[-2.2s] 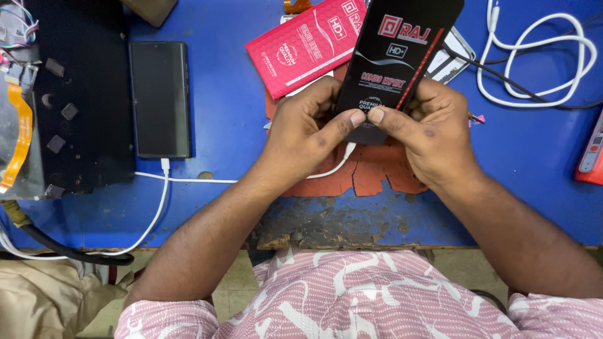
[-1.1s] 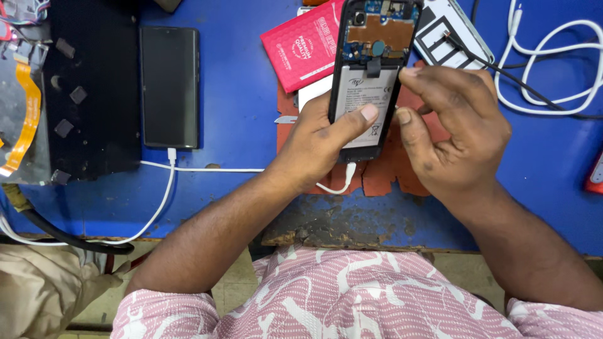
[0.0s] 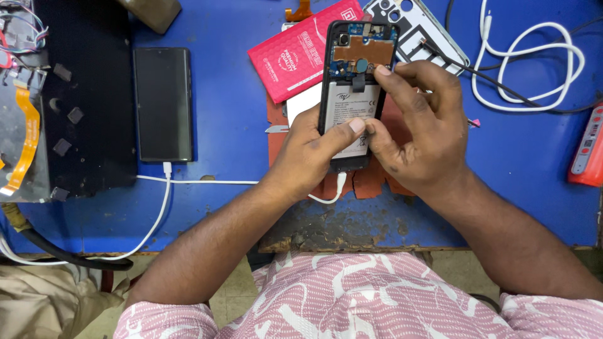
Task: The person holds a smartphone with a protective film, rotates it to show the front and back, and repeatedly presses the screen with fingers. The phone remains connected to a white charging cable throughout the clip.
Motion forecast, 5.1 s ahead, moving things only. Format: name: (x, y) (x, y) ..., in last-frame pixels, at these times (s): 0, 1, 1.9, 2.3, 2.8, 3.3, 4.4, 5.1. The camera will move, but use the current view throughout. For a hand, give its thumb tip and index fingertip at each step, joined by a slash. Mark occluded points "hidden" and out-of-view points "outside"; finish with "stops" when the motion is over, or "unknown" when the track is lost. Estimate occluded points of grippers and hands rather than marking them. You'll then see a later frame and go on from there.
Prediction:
smartphone with printed protective film: (354, 92) (346, 74) (364, 76) (369, 76) (372, 73) (371, 74) (361, 86) (369, 80)
left hand: (355, 123)/(366, 112) (365, 119)/(365, 80) (351, 104)/(350, 87) (352, 105)/(352, 89) (358, 118)/(356, 95) (357, 121)/(353, 101) (351, 106)/(348, 91) (361, 120)/(356, 86)
right hand: (366, 118)/(383, 76) (340, 169)/(364, 100) (375, 125)/(372, 91) (370, 122)/(370, 92) (374, 117)/(376, 89) (374, 120)/(377, 90) (368, 126)/(365, 103) (375, 119)/(374, 96)

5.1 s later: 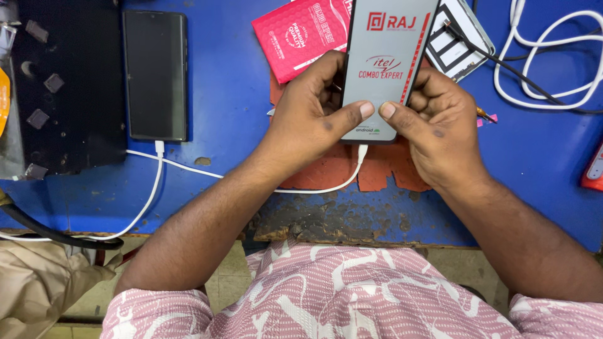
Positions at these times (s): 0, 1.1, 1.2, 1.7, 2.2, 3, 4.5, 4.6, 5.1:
smartphone with printed protective film: (383, 64) (361, 55) (358, 50) (365, 51) (373, 49) (369, 35) (378, 60) (376, 61) (377, 73)
black USB cable: (537, 87) (480, 48) (482, 51) (516, 17) (516, 22) hidden (546, 75) stops
left hand: (371, 107)/(368, 69) (358, 99)/(355, 50) (354, 95)/(352, 48) (360, 97)/(358, 59) (368, 95)/(365, 57) (368, 73)/(363, 26) (366, 105)/(366, 63) (366, 106)/(366, 63) (368, 115)/(369, 66)
right hand: (386, 107)/(386, 81) (487, 51)/(503, 38) (489, 66)/(505, 47) (532, 28)/(541, 15) outside outside (381, 102)/(378, 75) (380, 100)/(377, 73) (380, 108)/(377, 83)

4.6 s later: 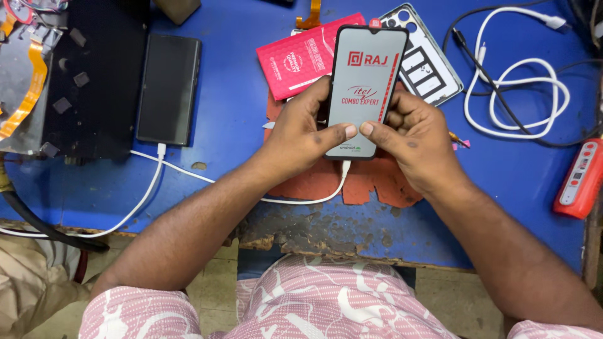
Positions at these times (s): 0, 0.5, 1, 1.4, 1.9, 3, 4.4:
smartphone with printed protective film: (363, 92) (364, 102) (356, 122) (354, 133) (346, 133) (376, 100) (357, 86)
left hand: (353, 130)/(354, 94) (355, 137)/(356, 96) (344, 107)/(341, 82) (341, 102)/(341, 89) (335, 101)/(335, 88) (362, 130)/(361, 96) (349, 123)/(347, 101)
right hand: (366, 126)/(364, 103) (367, 134)/(364, 112) (364, 153)/(359, 132) (365, 163)/(359, 145) (362, 161)/(351, 141) (381, 132)/(378, 114) (369, 144)/(369, 117)

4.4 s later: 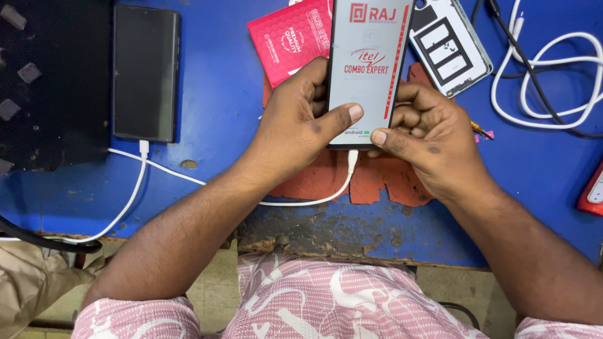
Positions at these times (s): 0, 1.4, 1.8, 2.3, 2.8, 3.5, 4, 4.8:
smartphone with printed protective film: (367, 64) (390, 85) (383, 89) (382, 93) (373, 104) (355, 119) (393, 83) (422, 67)
left hand: (358, 109)/(356, 82) (368, 129)/(366, 107) (362, 104)/(359, 84) (365, 112)/(359, 90) (340, 81)/(338, 107) (310, 60)/(347, 97) (352, 97)/(359, 96) (354, 149)/(381, 67)
right hand: (380, 131)/(379, 100) (392, 121)/(391, 99) (390, 124)/(385, 101) (391, 123)/(380, 103) (381, 134)/(370, 111) (370, 149)/(360, 128) (397, 120)/(394, 95) (425, 98)/(417, 76)

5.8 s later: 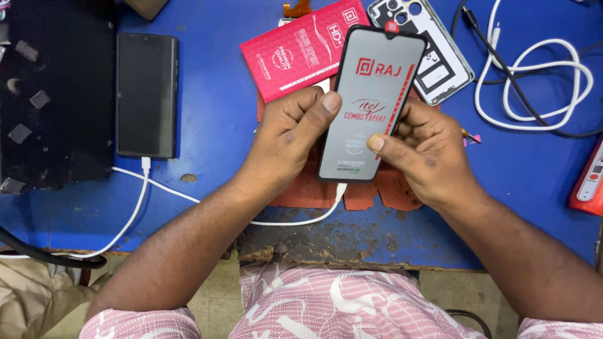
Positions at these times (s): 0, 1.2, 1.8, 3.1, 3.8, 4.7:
smartphone with printed protective film: (368, 104) (371, 99) (357, 85) (352, 77) (353, 82) (358, 87)
left hand: (330, 100)/(340, 127) (357, 141)/(354, 119) (348, 129)/(345, 96) (344, 123)/(341, 92) (345, 125)/(343, 95) (348, 131)/(348, 98)
right hand: (374, 140)/(367, 115) (375, 134)/(368, 109) (365, 143)/(355, 124) (359, 150)/(349, 130) (361, 147)/(348, 127) (368, 137)/(364, 122)

